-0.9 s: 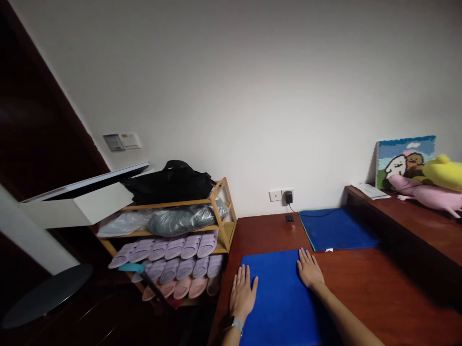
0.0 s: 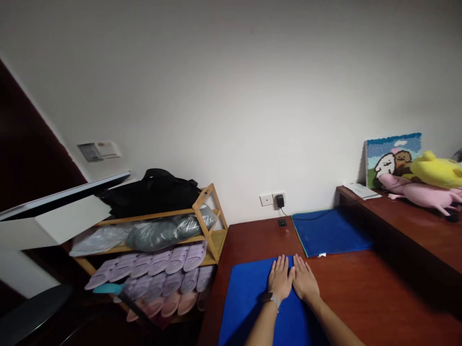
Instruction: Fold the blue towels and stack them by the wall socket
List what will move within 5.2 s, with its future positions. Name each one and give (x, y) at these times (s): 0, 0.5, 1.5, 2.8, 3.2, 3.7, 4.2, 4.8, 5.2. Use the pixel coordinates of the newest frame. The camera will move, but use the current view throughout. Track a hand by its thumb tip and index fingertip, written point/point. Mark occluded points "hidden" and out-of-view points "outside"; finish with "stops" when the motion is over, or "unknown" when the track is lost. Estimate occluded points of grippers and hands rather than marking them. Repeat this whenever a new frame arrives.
blue towel with white tag: (263, 302) (271, 306) (264, 301) (264, 301) stops
left hand: (292, 268)/(288, 257) (252, 271)/(246, 261) (287, 269)/(284, 255) (287, 277)/(282, 264) (249, 300)/(240, 284) (243, 302)/(235, 286) (292, 300)/(286, 282) (243, 319)/(236, 300) (243, 319)/(236, 299)
right hand: (293, 270)/(293, 257) (293, 269)/(295, 257) (292, 267)/(294, 255) (292, 272)/(292, 259) (292, 273)/(293, 260) (297, 295)/(299, 278) (298, 296)/(298, 278) (298, 294)/(299, 277) (300, 310)/(300, 289)

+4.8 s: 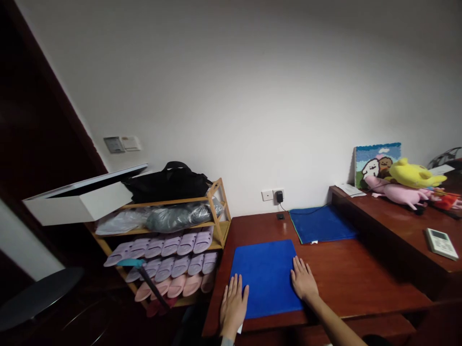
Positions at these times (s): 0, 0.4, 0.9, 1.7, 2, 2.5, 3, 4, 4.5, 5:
blue towel with white tag: (266, 277) (267, 277) (267, 281) (264, 280) (265, 281) (267, 284) (263, 286) (266, 282) (267, 284) (268, 285)
left hand: (247, 288)/(241, 275) (247, 288)/(241, 275) (246, 294)/(240, 279) (285, 288)/(279, 273) (250, 293)/(242, 278) (250, 295)/(242, 280) (287, 255)/(284, 246) (269, 252)/(266, 245) (258, 259)/(253, 250) (247, 261)/(241, 252)
right hand: (293, 270)/(294, 258) (294, 281)/(295, 267) (297, 293)/(297, 278) (296, 293)/(297, 278) (296, 292)/(297, 277) (287, 253)/(290, 244) stops

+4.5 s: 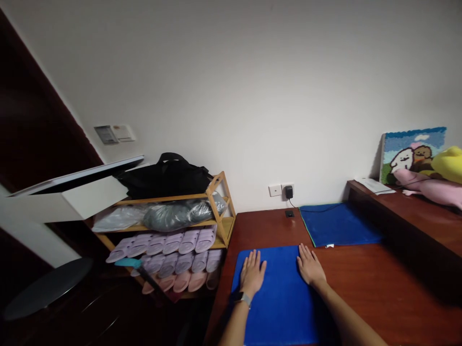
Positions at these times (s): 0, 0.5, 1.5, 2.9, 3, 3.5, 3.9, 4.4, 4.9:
left hand: (265, 262)/(259, 252) (252, 264)/(246, 253) (261, 277)/(254, 264) (259, 289)/(252, 273) (249, 291)/(241, 275) (247, 292)/(239, 277) (304, 299)/(298, 277) (247, 304)/(241, 285) (248, 300)/(239, 284)
right hand: (299, 258)/(300, 246) (299, 261)/(301, 249) (301, 267)/(303, 254) (304, 282)/(305, 266) (304, 282)/(305, 266) (307, 304)/(309, 284) (307, 306)/(306, 286) (307, 303)/(308, 284) (310, 319)/(310, 296)

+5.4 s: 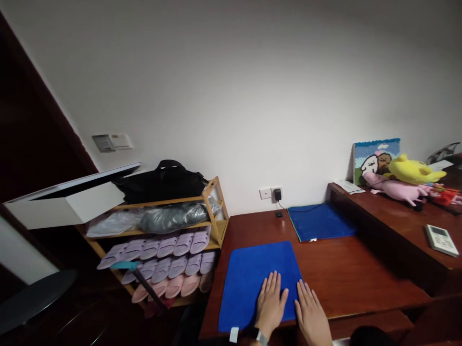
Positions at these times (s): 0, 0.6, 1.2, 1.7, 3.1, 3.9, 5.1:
left hand: (284, 289)/(279, 272) (244, 296)/(236, 280) (286, 273)/(281, 260) (246, 271)/(239, 260) (278, 255)/(275, 246) (245, 254)/(240, 246) (238, 255)/(235, 247)
right hand: (294, 302)/(294, 283) (291, 272)/(292, 260) (290, 270)/(291, 258) (290, 270)/(292, 257) (284, 254)/(286, 244) (283, 250)/(285, 241) (284, 250)/(286, 241)

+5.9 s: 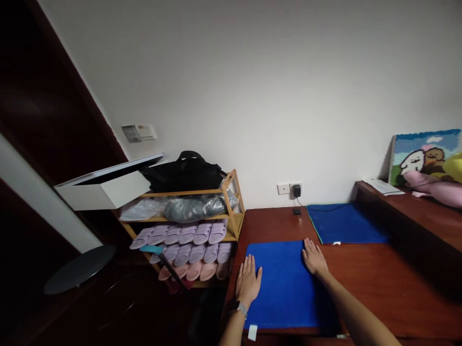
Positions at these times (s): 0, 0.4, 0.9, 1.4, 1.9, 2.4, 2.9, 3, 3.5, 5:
left hand: (260, 268)/(254, 256) (260, 266)/(254, 253) (302, 276)/(298, 261) (258, 276)/(251, 263) (304, 285)/(299, 266) (261, 289)/(253, 273) (260, 288)/(252, 271) (272, 283)/(265, 266) (280, 274)/(272, 260) (257, 263)/(250, 252)
right hand: (304, 250)/(306, 240) (308, 271)/(309, 257) (310, 272)/(310, 258) (311, 276)/(313, 262) (314, 291)/(314, 274) (314, 291)/(314, 274) (310, 277)/(311, 262) (310, 277)/(311, 262) unknown

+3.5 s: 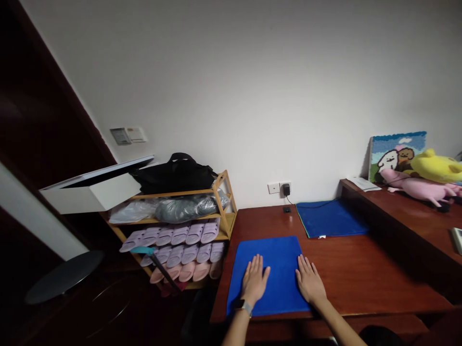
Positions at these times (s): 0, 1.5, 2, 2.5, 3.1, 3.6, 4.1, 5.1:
left hand: (268, 269)/(262, 256) (247, 261)/(241, 250) (258, 255)/(253, 245) (257, 250)/(253, 243) (254, 282)/(251, 266) (240, 284)/(236, 269) (276, 280)/(272, 263) (289, 274)/(286, 258)

